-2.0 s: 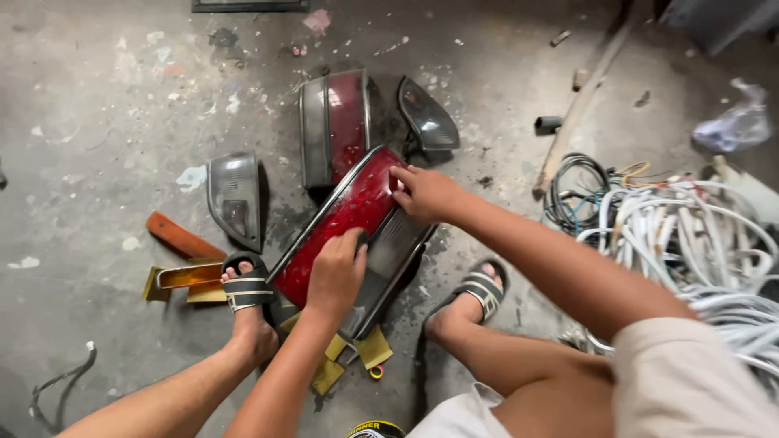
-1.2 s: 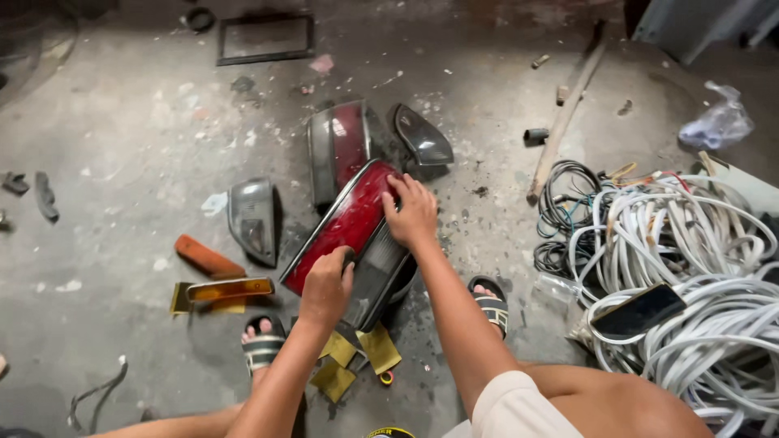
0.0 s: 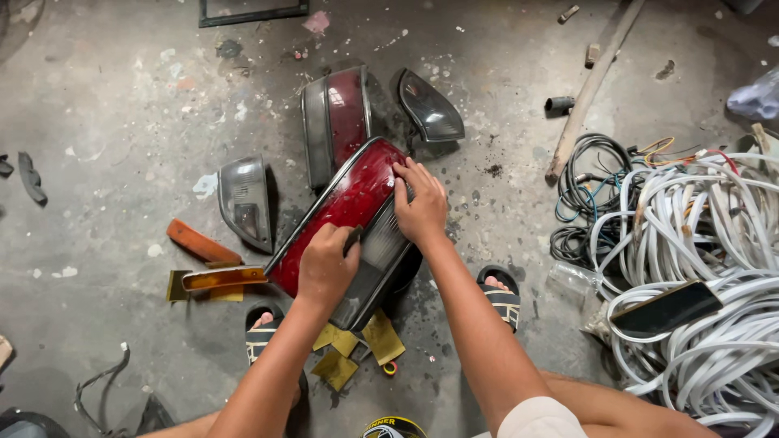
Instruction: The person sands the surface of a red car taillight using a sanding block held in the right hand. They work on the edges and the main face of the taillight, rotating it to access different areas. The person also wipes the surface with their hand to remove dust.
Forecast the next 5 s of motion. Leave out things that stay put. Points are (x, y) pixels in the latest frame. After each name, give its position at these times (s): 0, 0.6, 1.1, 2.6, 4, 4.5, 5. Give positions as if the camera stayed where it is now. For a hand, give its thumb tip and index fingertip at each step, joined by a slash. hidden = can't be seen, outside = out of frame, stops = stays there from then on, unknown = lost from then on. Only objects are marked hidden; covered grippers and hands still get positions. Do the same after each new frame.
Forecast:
small dark folded sandpaper: (352, 238) (373, 206) (330, 267) (333, 268) (347, 241) (344, 252) (387, 201)
left hand: (354, 244)/(352, 237) (375, 217)/(371, 207) (337, 267)/(335, 259) (337, 270)/(336, 261) (354, 246)/(354, 234) (346, 255)/(348, 244) (387, 210)/(387, 196)

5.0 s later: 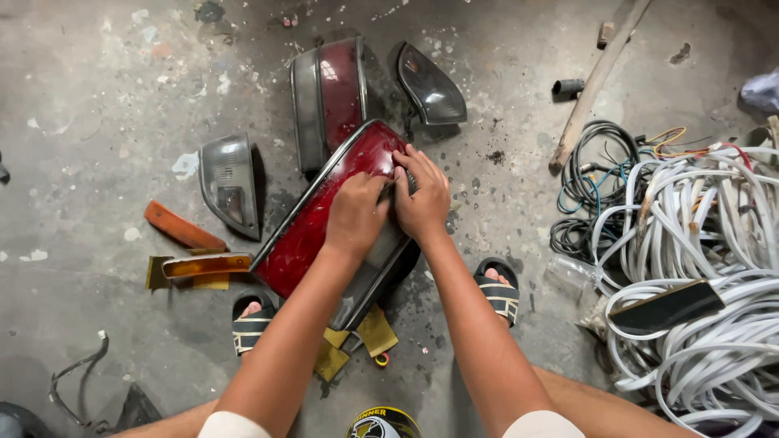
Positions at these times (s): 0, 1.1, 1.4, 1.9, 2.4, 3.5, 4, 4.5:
small dark folded sandpaper: (386, 190) (347, 241) (363, 222) (307, 293) (341, 251) (350, 242) (309, 305) (293, 307)
left hand: (386, 199)/(386, 184) (343, 248)/(347, 234) (358, 228)/(365, 213) (300, 304)/(312, 286) (333, 260)/(339, 245) (340, 254)/(348, 238) (296, 313)/(303, 295) (295, 308)/(299, 294)

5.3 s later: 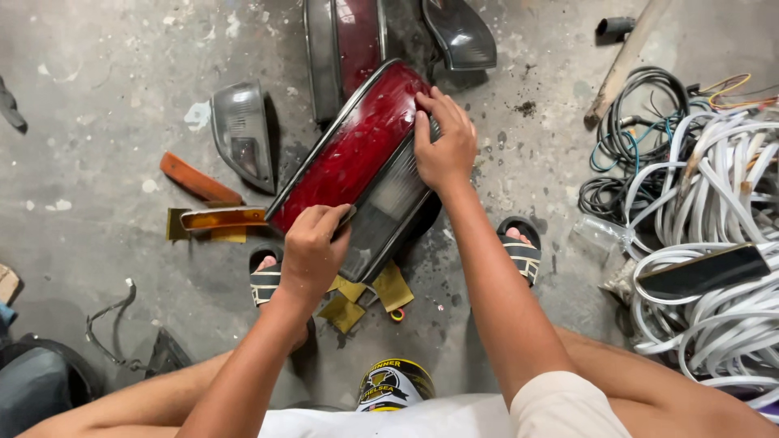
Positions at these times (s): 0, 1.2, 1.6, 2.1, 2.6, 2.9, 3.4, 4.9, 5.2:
large red and clear taillight: (362, 170) (362, 170) (365, 164) (366, 165) (358, 171) (361, 169) (380, 159) (324, 203) (324, 203)
small dark folded sandpaper: (346, 218) (318, 252) (370, 184) (397, 143) (315, 249) (373, 175) (425, 102) (326, 320) (359, 313)
left hand: (342, 219)/(347, 208) (316, 253)/(324, 242) (367, 186)/(373, 174) (391, 150)/(400, 138) (316, 251)/(323, 240) (369, 184)/(376, 171) (412, 111)/(415, 105) (298, 296)/(306, 270) (344, 291)/(351, 290)
right hand: (419, 115)/(417, 97) (420, 115)/(418, 95) (419, 115)/(418, 96) (425, 113)/(417, 94) (426, 114)/(417, 96) (452, 104)/(434, 95) (459, 103)/(443, 96) (295, 303)/(302, 310) (332, 302)/(351, 302)

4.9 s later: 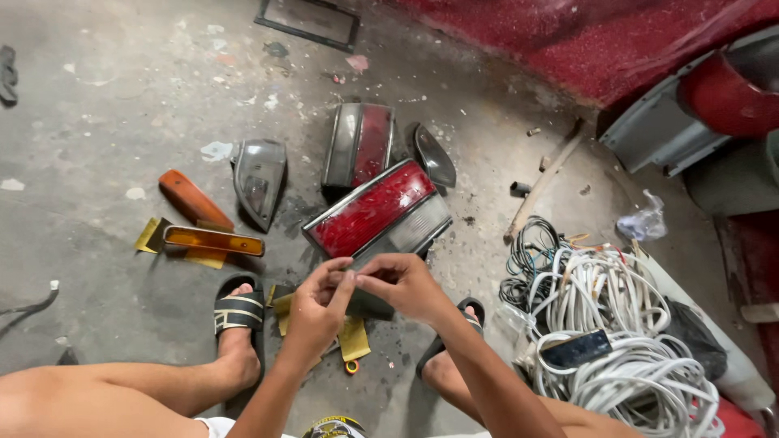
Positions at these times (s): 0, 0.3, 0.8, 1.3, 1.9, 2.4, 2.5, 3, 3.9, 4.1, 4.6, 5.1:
small dark folded sandpaper: (369, 298) (371, 315) (389, 274) (376, 270) (377, 288) (369, 265) (366, 273) (364, 264) (369, 270) hidden hidden hidden
left hand: (353, 275)/(355, 263) (361, 295)/(363, 299) (376, 261)/(371, 265) (369, 220)/(349, 194) stops
right hand: (354, 278)/(355, 286) (353, 300)/(369, 303) (385, 264)/(388, 261) (364, 276)/(362, 258) (371, 308)/(366, 290) (376, 283)/(362, 282) (369, 284)/(357, 283) (374, 269)/(358, 270) (366, 264)/(357, 265) (358, 273)/(351, 273) (356, 277)/(348, 277) (353, 275)/(347, 278)

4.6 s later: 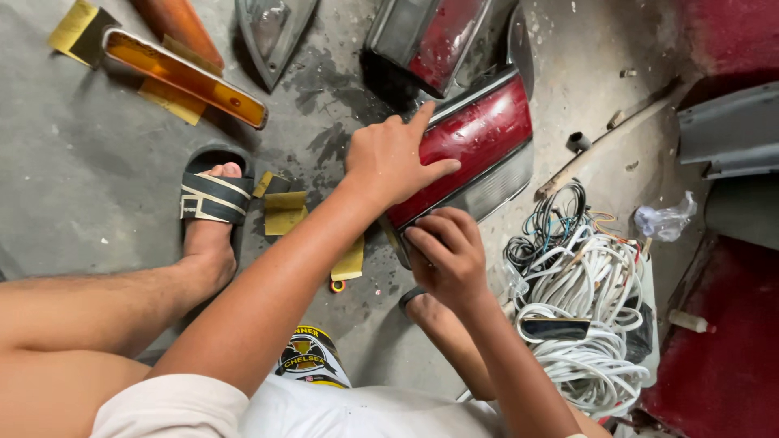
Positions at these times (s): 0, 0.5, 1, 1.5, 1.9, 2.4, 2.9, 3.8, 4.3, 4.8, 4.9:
right hand: (413, 236)/(405, 236) (413, 235)/(404, 238) (425, 231)/(417, 231) (422, 234)/(416, 232) (421, 239)/(415, 235) (444, 222)/(433, 219) (419, 239)/(413, 236) (447, 224)/(436, 215) (410, 248)/(399, 242) (421, 243)/(415, 228) (427, 240)/(415, 232)

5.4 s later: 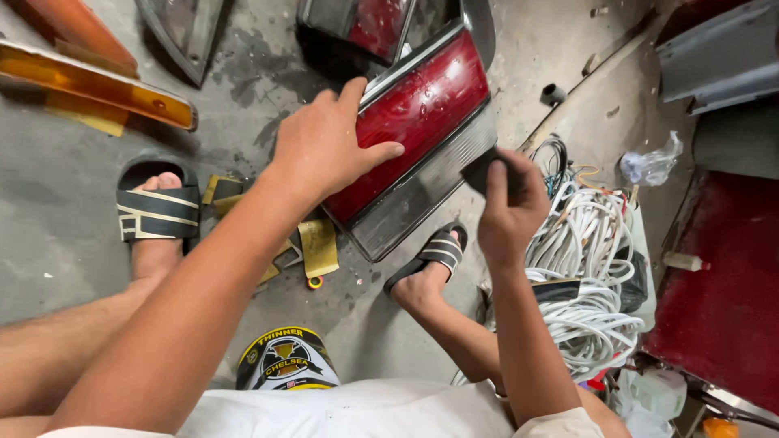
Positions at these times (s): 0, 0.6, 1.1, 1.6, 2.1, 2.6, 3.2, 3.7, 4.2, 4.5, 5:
large red and clear taillight: (402, 137) (404, 135) (405, 132) (406, 132) (404, 136) (407, 132) (410, 141) (413, 150) (413, 156) stops
small dark folded sandpaper: (487, 173) (416, 189) (408, 202) (401, 215) hidden hidden (412, 184) (446, 179) (429, 201) (427, 183) (424, 209)
left hand: (402, 147)/(358, 79) (420, 141)/(389, 74) (425, 137)/(393, 71) (426, 136)/(392, 69) (424, 135)/(393, 71) (425, 130)/(395, 70) (426, 131)/(397, 67) (424, 142)/(393, 77) (417, 148)/(396, 83) stops
right hand: (497, 165)/(497, 156) (414, 201)/(403, 193) (412, 210)/(391, 201) (397, 207)/(393, 201) (390, 218)/(382, 209) (400, 213)/(393, 197) (426, 196)/(408, 186) (452, 174)/(434, 174) (431, 202)/(419, 196) (429, 193)/(416, 188) (415, 206)/(407, 201)

